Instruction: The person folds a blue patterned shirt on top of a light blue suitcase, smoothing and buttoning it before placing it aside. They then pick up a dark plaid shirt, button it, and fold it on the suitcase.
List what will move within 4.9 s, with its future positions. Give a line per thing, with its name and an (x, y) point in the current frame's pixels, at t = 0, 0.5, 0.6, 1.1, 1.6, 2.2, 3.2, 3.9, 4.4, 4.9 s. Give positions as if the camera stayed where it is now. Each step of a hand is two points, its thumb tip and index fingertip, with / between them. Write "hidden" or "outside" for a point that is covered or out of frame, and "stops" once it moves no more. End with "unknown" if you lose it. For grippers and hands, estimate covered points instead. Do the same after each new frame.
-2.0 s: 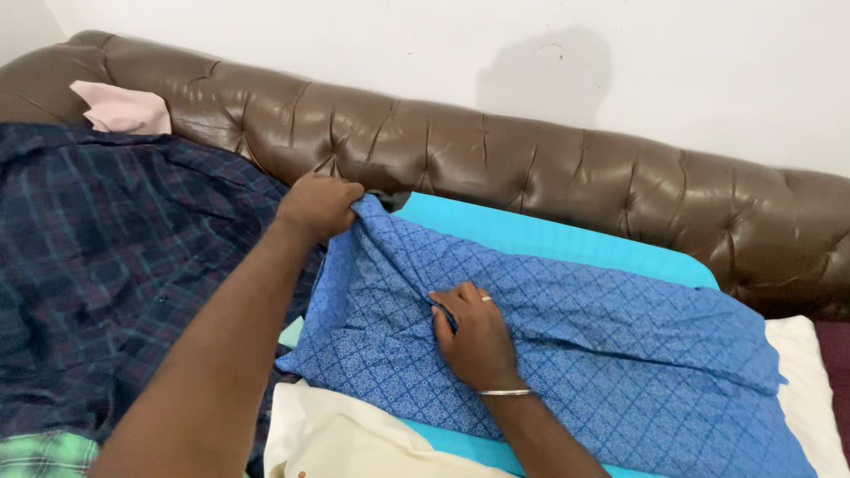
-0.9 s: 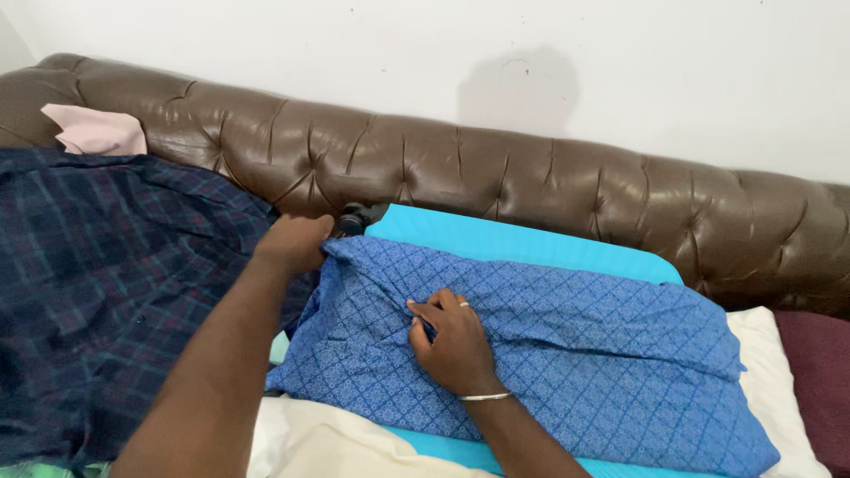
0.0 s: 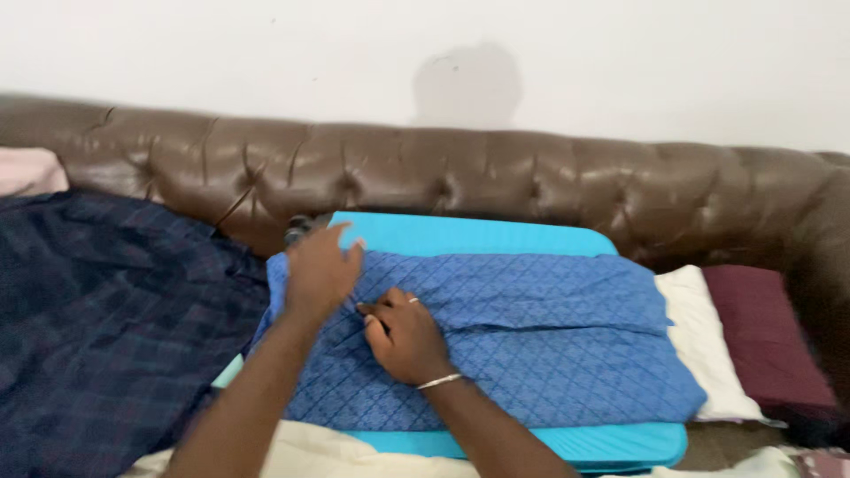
blue patterned shirt: (485, 339) (472, 344) (475, 340) (471, 332) (483, 328) (447, 328) (440, 336) (435, 324) (447, 321) (438, 322)
left hand: (359, 242)/(345, 223) (419, 293)/(394, 257) (419, 291)/(394, 256) (497, 292)/(463, 245) (686, 373)/(650, 309) (543, 288)/(538, 311) (586, 341)/(569, 291) (635, 325)/(600, 281) (563, 264)/(564, 279) (560, 266)/(542, 250)
right hand: (371, 323)/(364, 313) (582, 302)/(600, 273) (619, 306)/(639, 285) (665, 310)/(648, 343) (668, 312)/(641, 333) (547, 353)/(539, 351) (605, 323)/(626, 327) (644, 313)/(646, 311) (603, 304)/(597, 292) (558, 331)/(571, 295)

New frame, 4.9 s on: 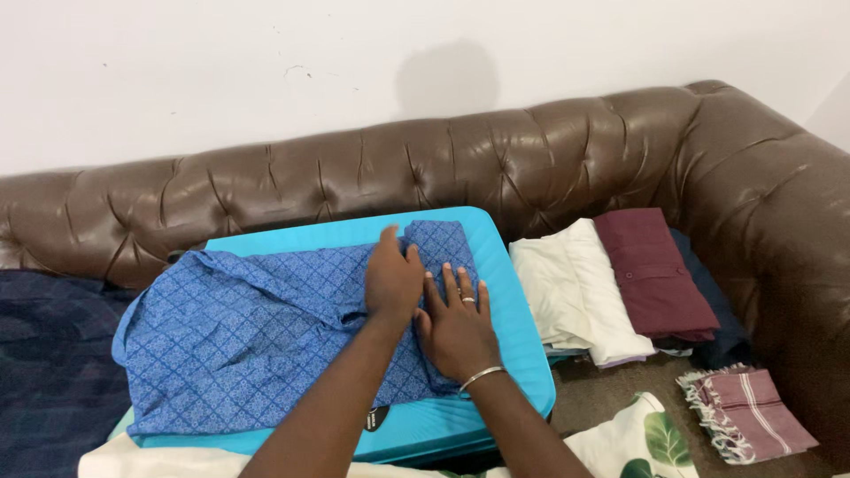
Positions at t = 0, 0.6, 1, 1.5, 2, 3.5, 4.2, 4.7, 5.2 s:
blue patterned shirt: (299, 332) (306, 327) (314, 320) (300, 326) (258, 331) (247, 334) (306, 323) (311, 314) (321, 313)
left hand: (416, 246)/(402, 235) (448, 285)/(427, 246) (462, 319)/(437, 274) (414, 298)/(414, 279) (339, 295)/(341, 305) (300, 291)/(300, 297) (330, 248)/(317, 255) (355, 244)/(347, 238) (368, 230)/(356, 231)
right hand: (420, 311)/(430, 272) (468, 290)/(478, 274) (458, 292)/(483, 283) (436, 277)/(436, 269) (367, 321)/(368, 305) (306, 390)/(301, 353) (305, 386)/(325, 324) (302, 400)/(327, 326) (298, 414)/(330, 324)

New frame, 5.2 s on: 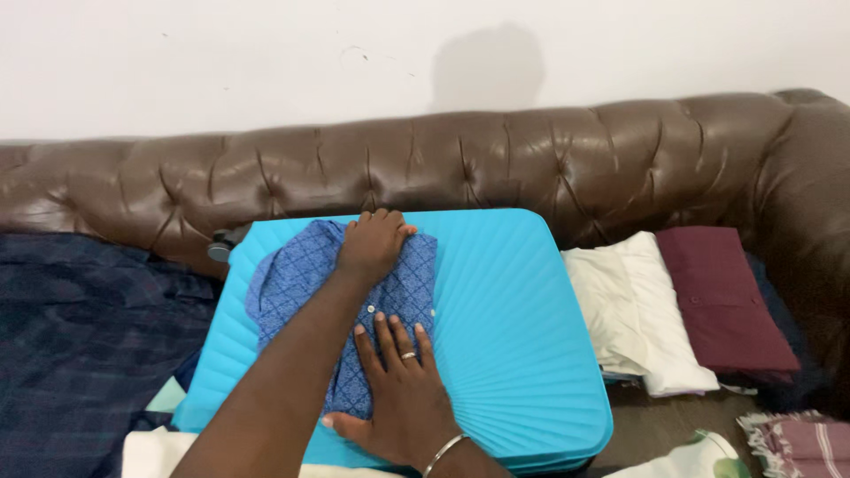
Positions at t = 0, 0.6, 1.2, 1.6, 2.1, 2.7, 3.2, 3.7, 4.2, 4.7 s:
blue patterned shirt: (356, 312) (334, 315) (400, 318) (381, 328) (379, 330) (387, 323) (386, 361) (393, 375) (395, 376) (399, 379)
left hand: (410, 229)/(397, 228) (375, 312)/(363, 284) (412, 294)/(453, 303) (377, 293)/(379, 294) (393, 270)/(385, 233) (387, 254)/(366, 246) (303, 277)/(320, 280) (389, 310)/(389, 305) (401, 332)/(397, 328) (401, 322)/(400, 327)
right hand: (325, 419)/(365, 326) (401, 334)/(414, 313) (440, 305)/(446, 286) (365, 382)/(370, 332) (354, 402)/(359, 342) (354, 389)/(380, 337) (381, 370)/(401, 332) (397, 357)/(424, 348) (416, 350)/(414, 327) (415, 346)/(418, 337)

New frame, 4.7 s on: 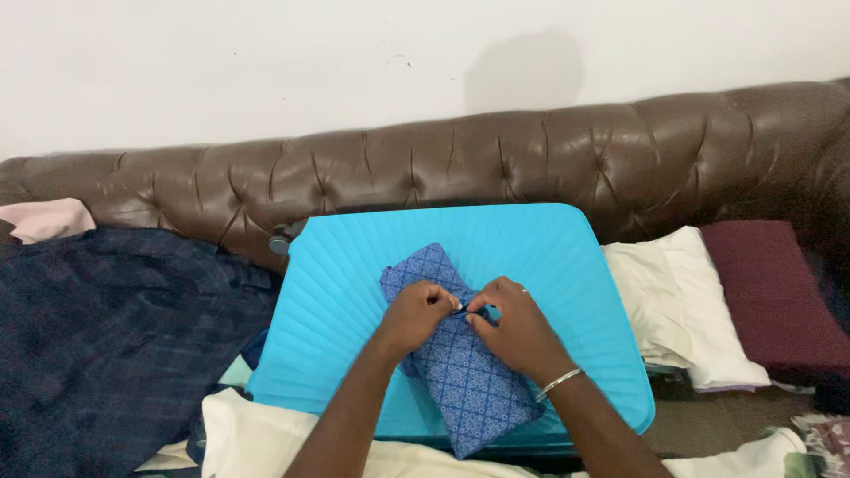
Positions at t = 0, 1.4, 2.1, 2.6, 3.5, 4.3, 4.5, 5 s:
blue patterned shirt: (456, 352) (457, 351) (458, 350) (459, 351) (453, 349) (454, 320) (456, 322) (478, 259)
left hand: (455, 301)/(454, 307) (459, 318)/(458, 312) (459, 320)/(460, 313) (463, 309)/(459, 311) (419, 316)/(370, 321) (440, 310)/(414, 289) (441, 308)/(417, 289) (390, 282)/(415, 279)
right hand: (471, 320)/(473, 312) (471, 307)/(471, 307) (470, 308)/(470, 308) (470, 303)/(471, 304) (474, 305)/(483, 309) (466, 305)/(480, 287) (468, 314)/(471, 287) (480, 317)/(466, 260)

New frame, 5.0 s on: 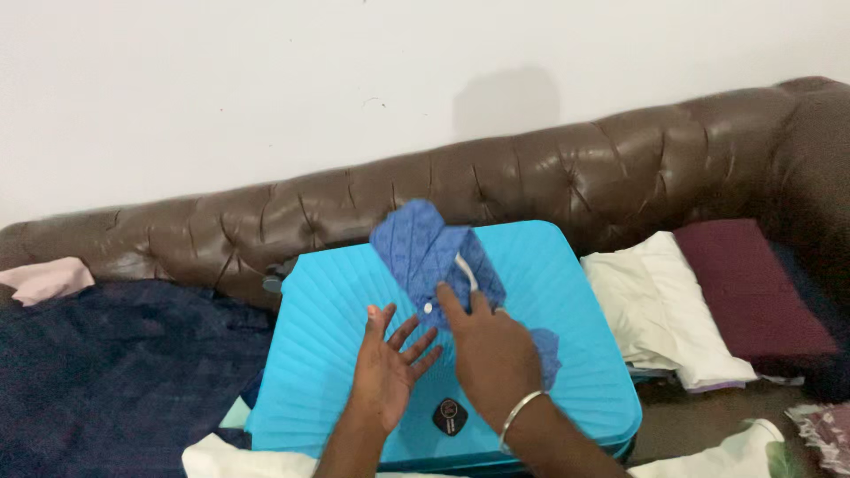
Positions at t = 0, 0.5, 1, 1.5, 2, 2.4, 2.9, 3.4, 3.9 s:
blue patterned shirt: (458, 285) (447, 356) (450, 350) (604, 263) (724, 271) (664, 284) stops
left hand: (373, 314)/(398, 310) (405, 334)/(396, 320) (412, 339)/(405, 312) (565, 237)/(553, 218) (580, 334)/(559, 293) (548, 340)/(527, 309) (551, 337)/(531, 307) (522, 320)/(511, 288) (284, 312)/(281, 295)
right hand: (462, 342)/(444, 288) (464, 327)/(474, 298) (459, 335)/(458, 318) (618, 265)/(616, 231) (711, 280)/(756, 239) (599, 297)/(611, 268) (596, 299)/(587, 285) (525, 296)/(515, 281) (420, 348)/(418, 331)

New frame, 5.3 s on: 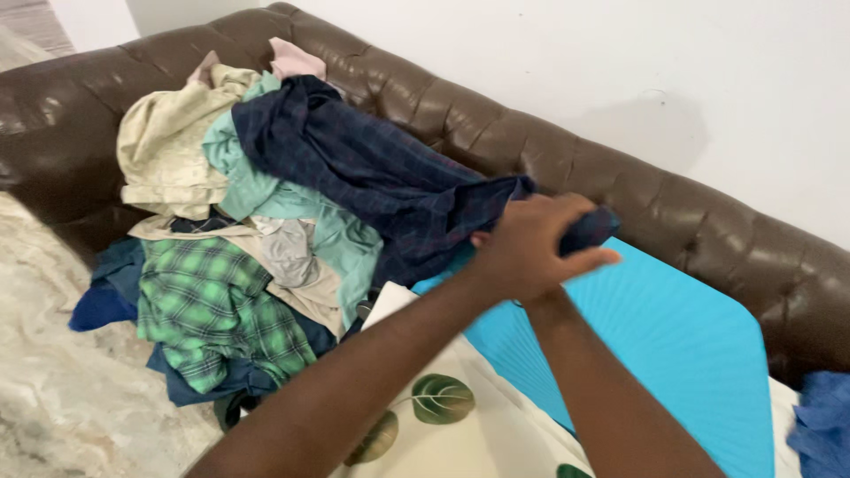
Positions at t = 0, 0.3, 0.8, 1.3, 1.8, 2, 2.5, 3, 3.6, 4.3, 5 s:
dark plaid shirt: (398, 179) (467, 216) (524, 269) outside (612, 332) (587, 330) (596, 337) (595, 342) (609, 347) (601, 355) (587, 332)
left hand: (605, 259)/(591, 215) (502, 247)/(482, 197) (553, 265)/(533, 236) outside (500, 256)/(466, 264) (500, 242)/(469, 257) (483, 236)/(447, 234) (647, 293)/(627, 265) (678, 327)/(668, 304) (683, 285)/(684, 267) (525, 174)/(525, 163)
right hand: (545, 226)/(524, 206) (590, 220)/(568, 221) (697, 258)/(673, 255) outside (709, 446)/(724, 430) (699, 417)/(710, 364) outside (656, 363)/(682, 337) (686, 380)/(692, 361) (719, 363)/(727, 340) (827, 326)/(840, 322)

